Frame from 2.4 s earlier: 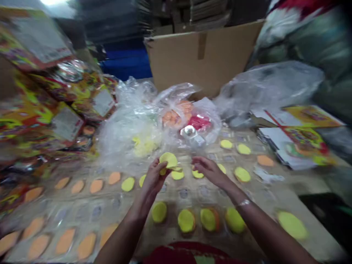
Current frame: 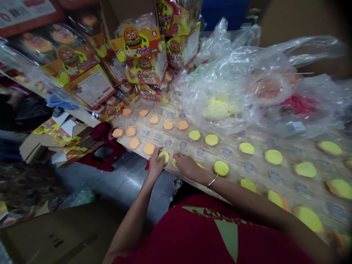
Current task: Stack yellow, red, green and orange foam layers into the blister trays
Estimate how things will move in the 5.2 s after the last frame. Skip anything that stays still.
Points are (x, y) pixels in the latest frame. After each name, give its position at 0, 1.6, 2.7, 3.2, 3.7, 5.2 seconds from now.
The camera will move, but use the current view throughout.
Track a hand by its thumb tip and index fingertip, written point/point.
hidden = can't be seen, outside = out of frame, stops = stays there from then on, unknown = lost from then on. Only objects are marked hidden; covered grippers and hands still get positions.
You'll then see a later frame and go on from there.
stack of yellow foam slices: hidden hidden (175, 142) (171, 140) (166, 137) (162, 139)
left hand: (166, 156)/(164, 148) (230, 118)/(232, 110) (169, 136)/(175, 134) (166, 133)/(172, 132) (165, 132)/(167, 131) (165, 140)/(161, 135)

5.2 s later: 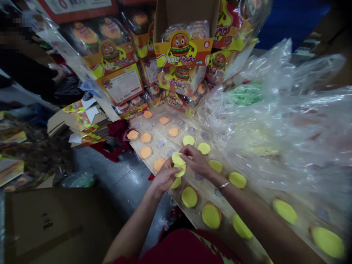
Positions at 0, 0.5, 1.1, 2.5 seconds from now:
stack of yellow foam slices: (179, 164) (188, 160) (186, 163) (170, 165)
left hand: (182, 168)/(179, 157) (159, 162)/(159, 160) (156, 167)/(154, 168) (159, 161)/(157, 155)
right hand: (182, 155)/(183, 155) (186, 158)/(186, 155) (184, 160)/(183, 157) (171, 162)/(166, 157)

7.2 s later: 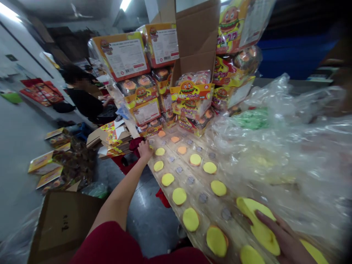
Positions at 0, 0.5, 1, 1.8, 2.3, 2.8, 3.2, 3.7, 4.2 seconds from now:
stack of yellow foam slices: (261, 222) (221, 193) (238, 207) (234, 195) (227, 195) (242, 196) (234, 209) (254, 215) (250, 210)
yellow foam slice: hidden hidden hidden hidden hidden (223, 192) (195, 164) (176, 137) (177, 138)
left hand: (154, 148)/(151, 142) (216, 185)/(214, 184) (185, 148)/(184, 145) (226, 189)/(222, 186) (224, 195)/(222, 194) (226, 195)/(221, 186) (196, 160)/(194, 158) (179, 131)/(177, 131) (192, 144)/(192, 143)
right hand: (256, 212)/(250, 203) (219, 195)/(219, 179) (230, 197)/(226, 195) (230, 193)/(228, 184) (227, 195)/(225, 193) (249, 187)/(239, 183) (231, 201)/(225, 198) (251, 203)/(243, 200) (247, 197)/(238, 194)

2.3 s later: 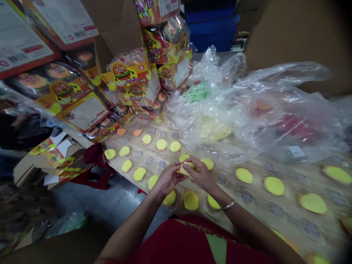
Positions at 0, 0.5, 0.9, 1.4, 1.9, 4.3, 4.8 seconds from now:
stack of yellow foam slices: (185, 166) (196, 161) (192, 174) (207, 171) (203, 169) hidden hidden
yellow foam slice: hidden (182, 165) (158, 151) (137, 132) stops
left hand: (183, 167)/(183, 166) (184, 166)/(181, 161) (157, 147)/(156, 146) (137, 125)/(135, 126) (150, 133)/(151, 132) (154, 189)/(146, 181) (178, 207)/(174, 196)
right hand: (184, 166)/(183, 165) (197, 153)/(193, 152) (187, 170)/(185, 169) (202, 163)/(199, 163) (198, 160)/(195, 160) (209, 122)/(208, 120) (290, 202)/(282, 194)

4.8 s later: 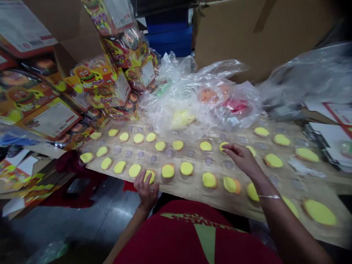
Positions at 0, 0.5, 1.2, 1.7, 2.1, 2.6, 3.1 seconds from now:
clear plastic bag of yellow foam: (177, 116) (177, 116) (177, 116) (162, 110) (159, 110) (153, 113) (152, 115)
clear plastic blister tray: (232, 121) (232, 121) (232, 121) (227, 111) (219, 116) (194, 102) (194, 112)
left hand: (156, 182)/(151, 174) (163, 177)/(162, 171) (218, 139)/(220, 135) (185, 108)/(182, 106) (191, 114)/(189, 112) (188, 102)/(186, 96) (193, 118)/(190, 113)
right hand: (224, 150)/(222, 148) (241, 163)/(238, 162) (239, 132)/(239, 128) (229, 116)/(233, 117) (221, 117)/(226, 113) (195, 112)/(197, 103) (233, 113)/(239, 103)

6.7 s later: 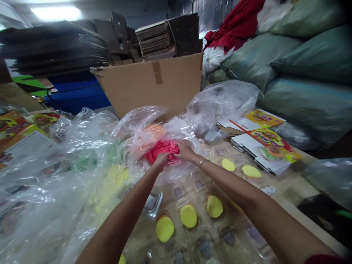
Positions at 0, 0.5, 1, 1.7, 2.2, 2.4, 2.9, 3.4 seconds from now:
clear plastic bag of red foam: (166, 151) (166, 151) (166, 153) (164, 155) (164, 156) (165, 156) (163, 160) (163, 160)
red foam slice: hidden hidden hidden hidden hidden hidden (171, 201) (182, 248)
left hand: (173, 154)/(170, 155) (168, 148)/(172, 155) (165, 148)/(172, 153) (163, 154)/(164, 152) unknown

